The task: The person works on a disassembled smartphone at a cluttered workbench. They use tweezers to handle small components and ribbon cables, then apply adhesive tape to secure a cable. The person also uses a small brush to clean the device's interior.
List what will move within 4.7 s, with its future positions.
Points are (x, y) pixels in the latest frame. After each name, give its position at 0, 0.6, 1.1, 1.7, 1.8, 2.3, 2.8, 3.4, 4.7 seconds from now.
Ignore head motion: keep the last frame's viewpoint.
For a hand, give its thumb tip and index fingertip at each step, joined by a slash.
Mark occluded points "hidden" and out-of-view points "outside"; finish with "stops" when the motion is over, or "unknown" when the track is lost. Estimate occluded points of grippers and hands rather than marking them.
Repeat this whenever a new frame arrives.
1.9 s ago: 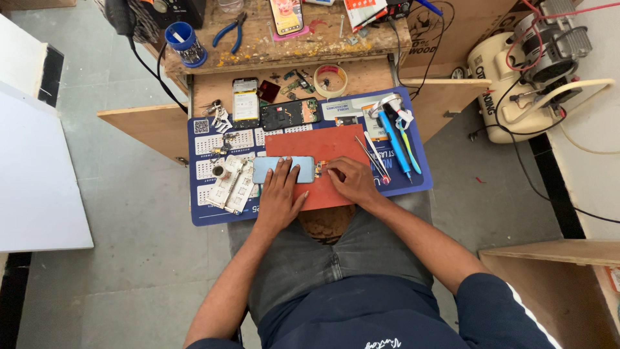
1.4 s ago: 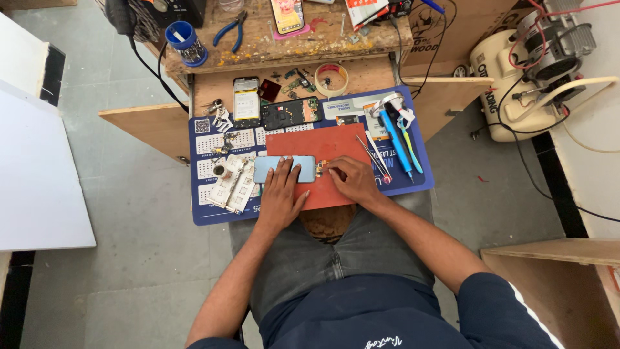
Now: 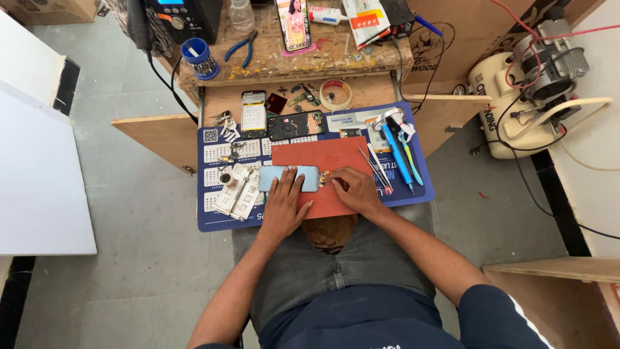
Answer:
left hand: (311, 203)/(300, 175) (316, 223)/(301, 175) (308, 221)/(301, 175) stops

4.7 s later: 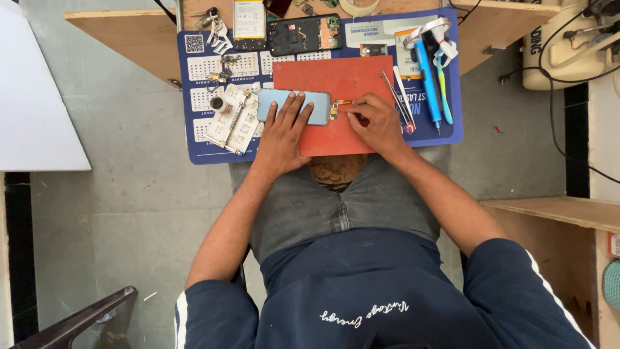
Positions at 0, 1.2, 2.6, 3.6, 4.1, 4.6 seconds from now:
left hand: (312, 155)/(310, 103) (310, 154)/(310, 103) (325, 158)/(309, 100) (262, 111)/(298, 88) (266, 110)/(300, 89) (269, 111)/(301, 89)
right hand: (349, 115)/(351, 110) (355, 113)/(356, 108) (356, 109)/(356, 104) (358, 103)/(358, 98) stops

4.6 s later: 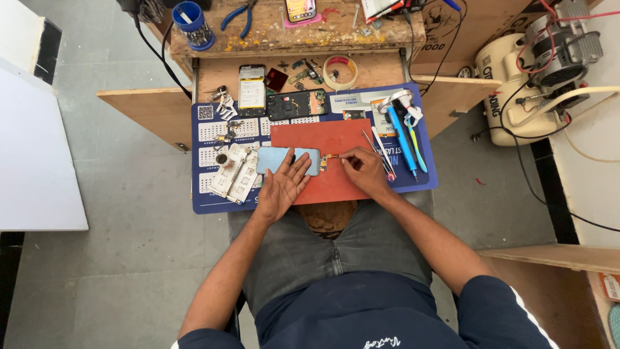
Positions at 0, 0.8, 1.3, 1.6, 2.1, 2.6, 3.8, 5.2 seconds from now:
left hand: (265, 167)/(294, 149) (254, 168)/(299, 142) (268, 168)/(301, 148) (275, 165)/(300, 150) (278, 165)/(302, 150) (280, 166)/(304, 152) (206, 129)/(231, 108) (334, 176)/(330, 139)

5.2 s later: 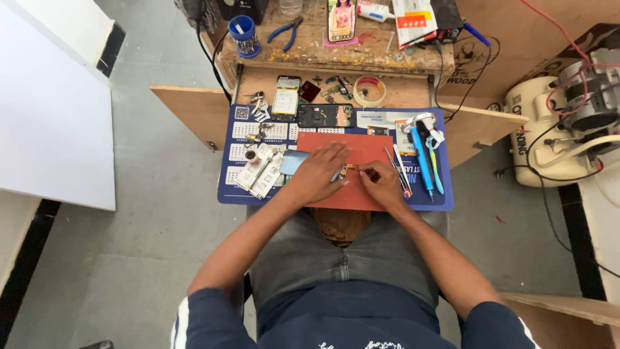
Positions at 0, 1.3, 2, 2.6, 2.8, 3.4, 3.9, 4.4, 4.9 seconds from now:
blue plastic cup: (245, 37) (245, 37) (245, 37) (245, 37) (245, 37) (245, 37) (252, 28) (301, 101) (336, 158)
thin metal blade tool: (357, 170) (356, 170) (355, 170) (354, 169) (355, 173) (357, 170) (361, 165) (374, 153) (358, 164)
left hand: (350, 182)/(352, 147) (333, 192)/(330, 163) (332, 191)/(330, 162) (335, 192)/(336, 162) (357, 203)/(359, 150) (303, 79)/(271, 53) (262, 33)/(204, 11) (300, 120)/(288, 88) (323, 174)/(322, 147)
right hand: (361, 171)/(362, 167) (359, 173)/(359, 169) (359, 173)/(358, 168) (359, 173)/(360, 169) (358, 175)/(359, 172) (361, 173)/(361, 170) (366, 169)/(367, 166) (377, 155)/(377, 151) (364, 168)/(365, 164)

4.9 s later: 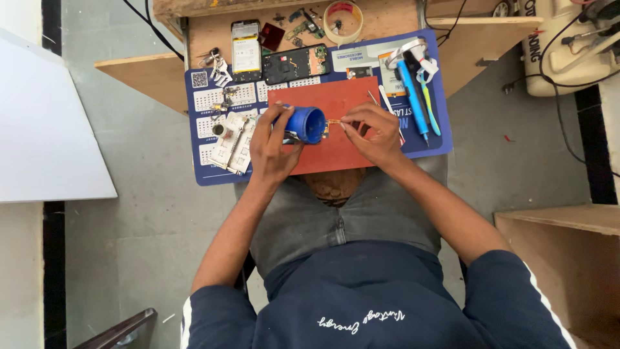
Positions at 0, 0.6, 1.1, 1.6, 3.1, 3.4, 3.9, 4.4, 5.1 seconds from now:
blue plastic cup: (304, 124) (312, 123) (314, 124) (222, 36) outside stops
thin metal blade tool: (336, 121) (339, 124) (340, 124) (346, 112) (389, 92) (379, 97) (337, 100) (335, 110) (350, 110)
left hand: (300, 138)/(290, 109) (304, 134)/(304, 109) (306, 134)/(306, 110) (244, 45)/(208, 28) (229, 93)/(258, 103) (252, 102)/(273, 112) (313, 120)/(301, 126) (324, 134)/(306, 140) (331, 218)/(313, 201)
right hand: (344, 124)/(344, 119) (341, 125)/(343, 122) (340, 124)/(343, 122) (350, 115)/(350, 111) (393, 81)/(389, 84) (380, 90)/(381, 91) (342, 103)/(338, 102) (334, 136)/(332, 117) (351, 128)/(349, 118)

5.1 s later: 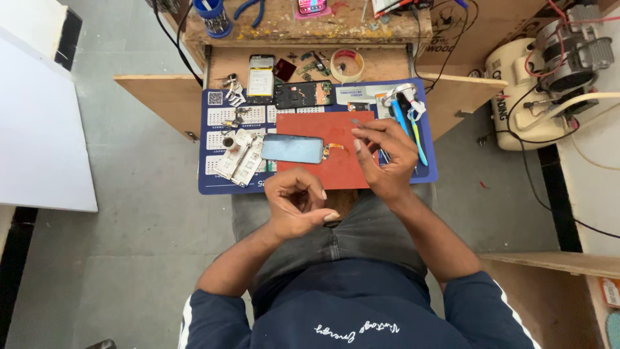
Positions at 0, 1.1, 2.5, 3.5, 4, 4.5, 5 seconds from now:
thin metal blade tool: (357, 124) hidden (392, 147) hidden hidden (359, 130) (348, 147)
left hand: (336, 215)/(321, 199) (331, 193)/(324, 183) (337, 187)/(330, 137) (347, 234)/(345, 155) (348, 243)/(349, 161) (317, 149)/(312, 125) (310, 168)/(302, 139)
right hand: (357, 140)/(357, 130) (520, 154)/(589, 116) (397, 152)/(399, 154) (427, 137)/(433, 133) (426, 148)/(433, 142) (363, 132)/(361, 127) (350, 148)/(346, 143)

